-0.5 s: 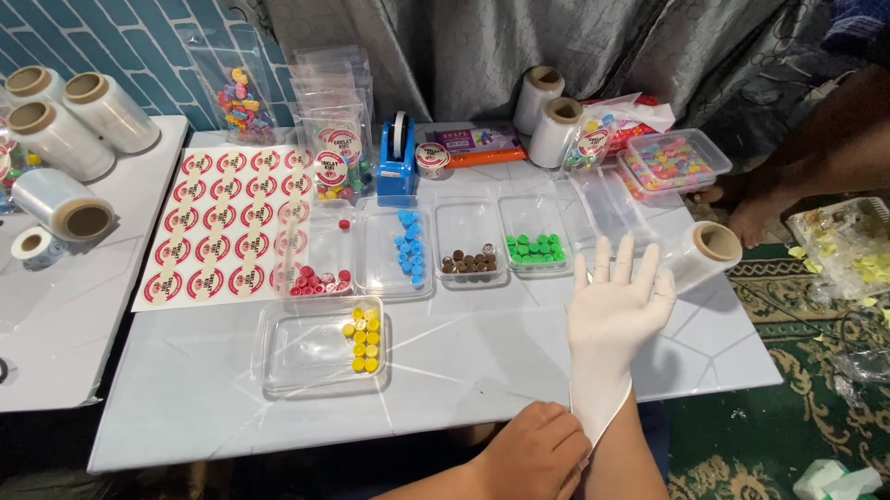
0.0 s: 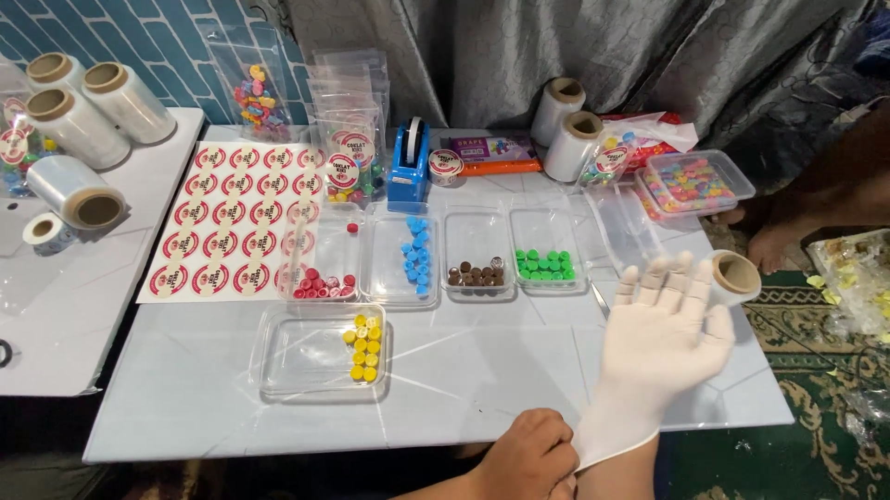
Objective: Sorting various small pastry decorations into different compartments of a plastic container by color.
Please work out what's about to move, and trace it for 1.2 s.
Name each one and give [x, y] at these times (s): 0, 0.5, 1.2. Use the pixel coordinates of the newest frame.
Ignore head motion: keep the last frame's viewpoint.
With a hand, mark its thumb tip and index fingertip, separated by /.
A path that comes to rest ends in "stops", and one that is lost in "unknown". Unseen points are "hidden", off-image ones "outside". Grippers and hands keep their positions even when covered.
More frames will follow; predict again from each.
left hand: [569, 469]/[560, 464] [588, 454]/[596, 433] [576, 390]/[557, 389]
right hand: [719, 305]/[707, 264] [602, 306]/[596, 288] [511, 259]/[494, 268]

